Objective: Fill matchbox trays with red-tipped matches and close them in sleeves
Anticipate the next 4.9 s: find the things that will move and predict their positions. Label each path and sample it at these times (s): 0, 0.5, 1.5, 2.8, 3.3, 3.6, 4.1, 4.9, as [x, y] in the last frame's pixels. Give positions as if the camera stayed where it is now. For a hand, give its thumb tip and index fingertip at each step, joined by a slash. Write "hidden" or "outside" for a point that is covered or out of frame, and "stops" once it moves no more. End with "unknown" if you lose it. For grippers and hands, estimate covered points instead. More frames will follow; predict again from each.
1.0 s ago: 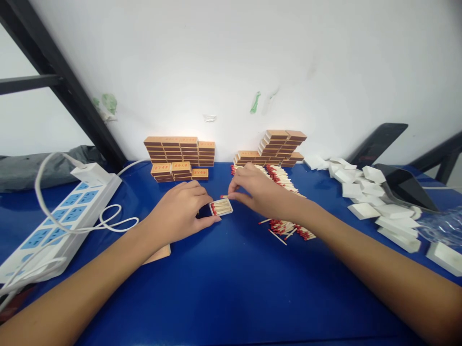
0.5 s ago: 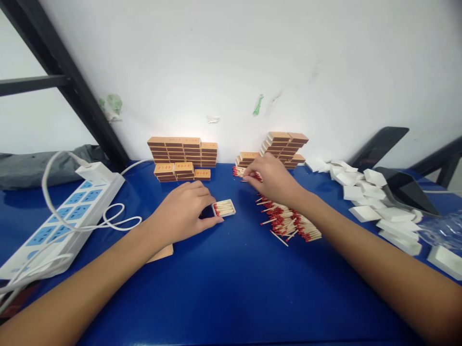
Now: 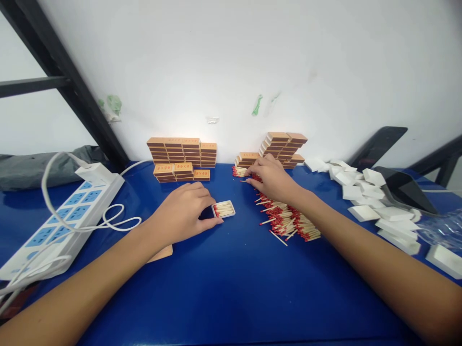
red-tipped match: [245, 181] [244, 180] [225, 203] hidden hidden hidden hidden hidden
red-tipped match: hidden hidden hidden [229, 198] [226, 206] [225, 207] hidden hidden
red-tipped match: hidden hidden hidden hidden hidden hidden [240, 184] [225, 207]
right hand: [248, 178]/[246, 177] [248, 178]/[247, 180] [230, 195]/[229, 198] [233, 196]/[233, 198] [231, 203]/[231, 206] [226, 203]/[227, 209] [246, 182]/[246, 182] [228, 204]/[231, 208]

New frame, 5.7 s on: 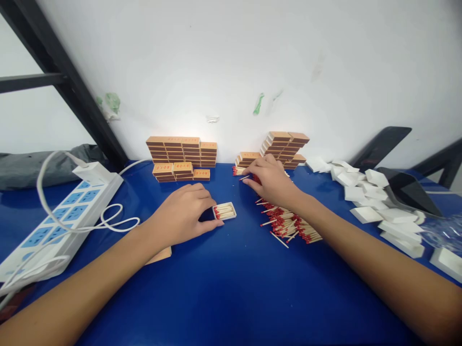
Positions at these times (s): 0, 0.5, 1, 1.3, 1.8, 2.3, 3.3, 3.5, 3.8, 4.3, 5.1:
red-tipped match: hidden [243, 179] [241, 183] [241, 183] [235, 187] [225, 206] hidden hidden hidden hidden hidden
left hand: [224, 222]/[215, 211] [224, 222]/[215, 212] [223, 223]/[214, 211] [222, 223]/[214, 211] [222, 222]/[213, 211] [223, 221]/[213, 212] [223, 223]/[216, 213] [222, 223]/[215, 213] [222, 223]/[214, 214] [221, 222]/[215, 213] [200, 217]/[194, 204]
right hand: [244, 179]/[242, 177] [246, 178]/[242, 178] [245, 180]/[247, 182] [246, 182]/[248, 184] [241, 183]/[243, 187] [231, 203]/[232, 206] [227, 206]/[225, 212] [228, 208]/[227, 213] [229, 207]/[229, 211] [229, 204]/[226, 213] [227, 219]/[229, 208]

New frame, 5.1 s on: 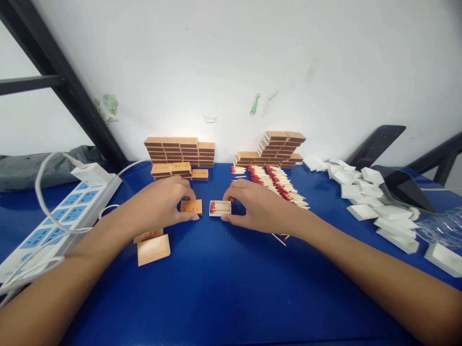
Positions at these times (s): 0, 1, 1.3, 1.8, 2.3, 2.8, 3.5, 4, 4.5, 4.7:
orange matchbox sleeve: [191, 207] [211, 201] [218, 209] [203, 197] [200, 171] [198, 170] hidden hidden [210, 180] [210, 180]
stack of three orange matchboxes: [181, 170] [181, 170] [181, 170] [181, 170] [181, 170] [181, 170] [177, 171] [176, 171] [228, 148] [224, 155]
left hand: [198, 217]/[193, 204] [215, 213]/[217, 194] [220, 218]/[227, 196] [205, 208]/[210, 179] [174, 160]/[171, 151] [174, 175]/[154, 166] [164, 182]/[153, 166] [162, 183]/[153, 168] [164, 182]/[152, 174] [164, 182]/[153, 174]
right hand: [225, 218]/[227, 208] [214, 220]/[216, 198] [213, 234]/[223, 200] [210, 208]/[211, 195] [207, 178]/[211, 173] [199, 176]/[205, 170] [182, 181]/[183, 162] [179, 183]/[180, 166] [223, 159]/[231, 151] [223, 164]/[228, 156]

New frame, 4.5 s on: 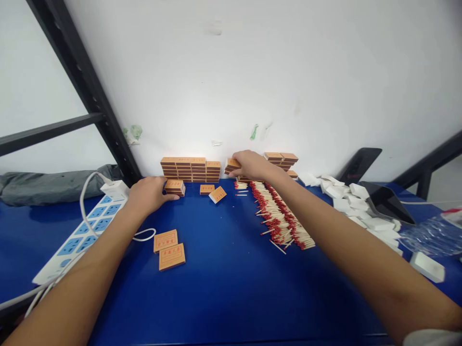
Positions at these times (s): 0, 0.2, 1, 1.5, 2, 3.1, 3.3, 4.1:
orange matchbox sleeve: [217, 194] [217, 194] [217, 194] [217, 194] [217, 194] [208, 189] [228, 170] [226, 165]
orange matchbox: [207, 189] [207, 189] [207, 189] [207, 189] [207, 189] [207, 195] [226, 175] [225, 171]
stack of three orange matchboxes: [234, 167] [230, 172] [227, 176] stops
right hand: [229, 176]/[236, 169] [229, 180]/[233, 173] [227, 181]/[231, 168] [226, 180]/[230, 167] [229, 182]/[224, 176] [211, 198]/[213, 189] [227, 181]/[228, 170] [228, 171]/[232, 159]

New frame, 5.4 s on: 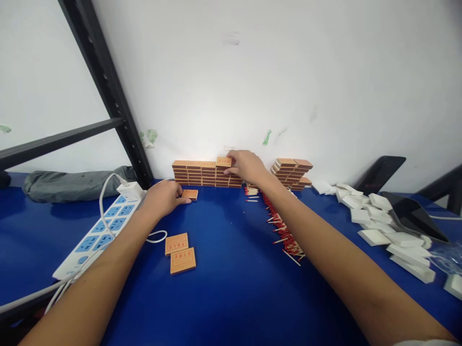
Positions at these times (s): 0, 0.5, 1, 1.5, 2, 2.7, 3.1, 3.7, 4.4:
orange matchbox: [224, 161] [241, 164] [237, 166] stops
left hand: [189, 199]/[180, 199] [190, 200]/[181, 199] [190, 199]/[180, 199] [193, 184]/[172, 168] [194, 182]/[176, 163] [192, 180]/[165, 158] [192, 180]/[166, 156] stops
right hand: [226, 172]/[228, 163] [242, 174]/[245, 165] [240, 172]/[243, 167] [243, 179]/[254, 180] [262, 179]/[258, 169] [259, 183]/[255, 175] [260, 179]/[255, 174] [260, 178]/[252, 174] [255, 180]/[250, 179]

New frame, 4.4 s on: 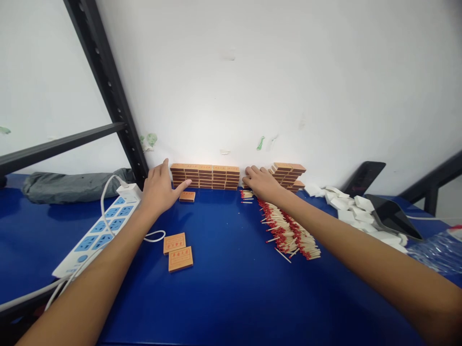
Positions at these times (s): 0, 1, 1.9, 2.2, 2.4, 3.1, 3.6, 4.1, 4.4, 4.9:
orange matchbox: [187, 197] [187, 197] [187, 197] [187, 197] [187, 197] [188, 196] [204, 201] [249, 183] [244, 185] [245, 186]
orange matchbox: [248, 179] [249, 177] [252, 172] [227, 242] [209, 275] stops
orange matchbox: hidden hidden [253, 177] [230, 228] [226, 254] stops
orange matchbox: [249, 186] [249, 186] [249, 186] [247, 184] [245, 184] [227, 216] [217, 229] stops
left hand: [189, 180]/[167, 158] [188, 180]/[168, 159] [187, 179]/[169, 159] [187, 179]/[170, 159] [187, 179]/[169, 159] [190, 192]/[183, 190] [203, 209]/[206, 188] [203, 204]/[201, 200] [198, 200]/[196, 198] [182, 186]/[170, 191]
right hand: [250, 183]/[246, 182] [252, 181]/[246, 178] [254, 175]/[246, 173] [234, 210]/[231, 202] [247, 183]/[245, 180] [231, 210]/[232, 206] [209, 210]/[206, 197] [256, 186]/[253, 181] [250, 188]/[247, 181] [248, 186]/[247, 187]

